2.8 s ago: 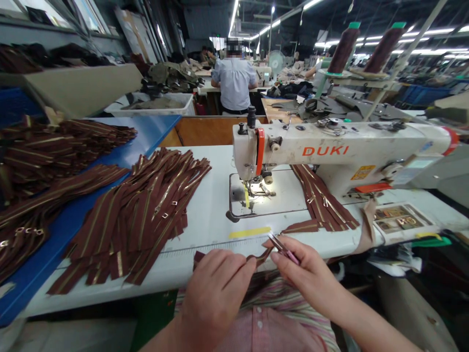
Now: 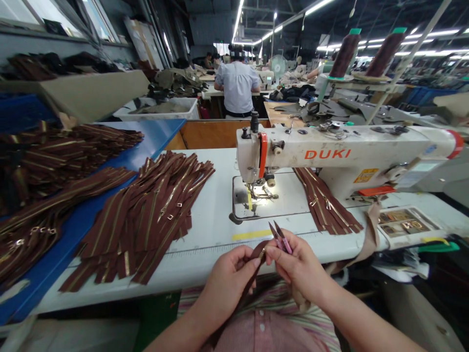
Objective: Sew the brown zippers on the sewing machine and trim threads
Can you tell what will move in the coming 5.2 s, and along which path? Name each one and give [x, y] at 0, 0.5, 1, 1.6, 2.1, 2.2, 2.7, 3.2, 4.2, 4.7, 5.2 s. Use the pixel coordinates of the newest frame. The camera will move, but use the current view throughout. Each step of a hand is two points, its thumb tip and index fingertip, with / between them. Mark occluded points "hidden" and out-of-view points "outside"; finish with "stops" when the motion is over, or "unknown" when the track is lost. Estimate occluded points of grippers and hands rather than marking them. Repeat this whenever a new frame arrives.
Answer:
pink thread snips: [282, 240] [284, 237] [284, 245] [282, 274] [278, 277] [277, 277] [287, 261] [284, 251] [281, 256] [283, 248] [291, 242]
left hand: [265, 259]/[261, 268] [262, 255]/[267, 255] [262, 249]/[261, 257] [257, 247]/[256, 253] [256, 248]/[256, 254] [256, 248]/[256, 254] [257, 249]/[255, 257] [256, 253]/[256, 253] [264, 254]/[268, 250] [265, 254]/[268, 251] [262, 251]/[266, 247]
right hand: [266, 244]/[273, 258] [267, 241]/[271, 250] [270, 250]/[267, 253] [281, 250]/[272, 284] [277, 258]/[270, 287] [277, 257]/[270, 286] [286, 246]/[281, 274] [270, 253]/[273, 265] [267, 254]/[269, 266] [270, 252]/[278, 263] [277, 244]/[285, 255]

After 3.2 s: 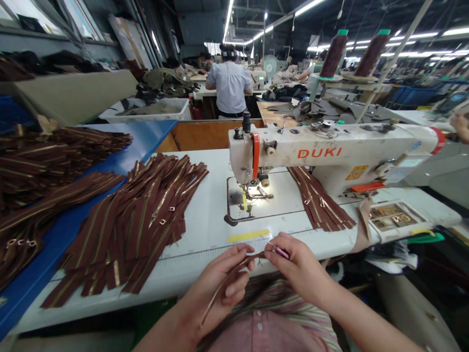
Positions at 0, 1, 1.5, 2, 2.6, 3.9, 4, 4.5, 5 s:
pink thread snips: [279, 251] [278, 256] [279, 248] [285, 241] [277, 257] [276, 243] [276, 243] [282, 260] [275, 272]
left hand: [251, 255]/[252, 255] [260, 255]/[263, 251] [260, 256]/[264, 252] [258, 253]/[262, 248] [260, 255]/[263, 250] [258, 251]/[255, 252] stops
right hand: [266, 253]/[269, 265] [263, 255]/[265, 267] [265, 253]/[274, 263] [272, 244]/[281, 255] [266, 258]/[270, 269] [262, 248]/[266, 259] [262, 248]/[266, 257] [279, 244]/[269, 270] [274, 251]/[271, 285]

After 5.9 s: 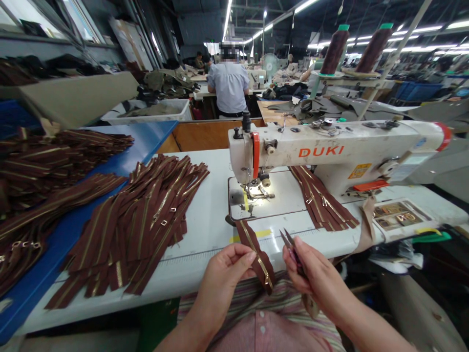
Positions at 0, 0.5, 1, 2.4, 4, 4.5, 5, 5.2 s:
brown zipper: [259, 262] [261, 262] [264, 277] [265, 272] [208, 222] stops
pink thread snips: [292, 251] [458, 222] hidden [442, 224] hidden hidden hidden hidden
eyeglasses: hidden hidden hidden hidden hidden hidden [273, 226] [271, 241]
left hand: [258, 254]/[253, 260] [260, 260]/[249, 258] [260, 263]/[250, 243] [267, 269]/[253, 243] unknown
right hand: [296, 236]/[289, 264] [432, 203]/[442, 223] [378, 194]/[361, 199] [272, 244]/[272, 257] unknown

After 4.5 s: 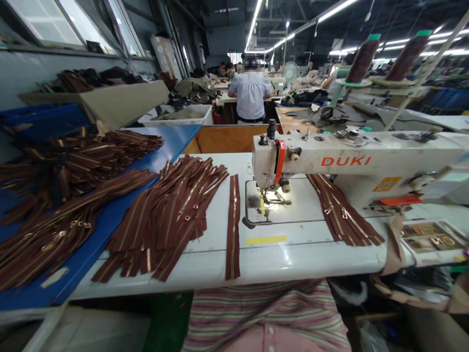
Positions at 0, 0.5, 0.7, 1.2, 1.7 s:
eyeglasses: hidden [302, 230] [293, 246] [323, 276] [416, 332]

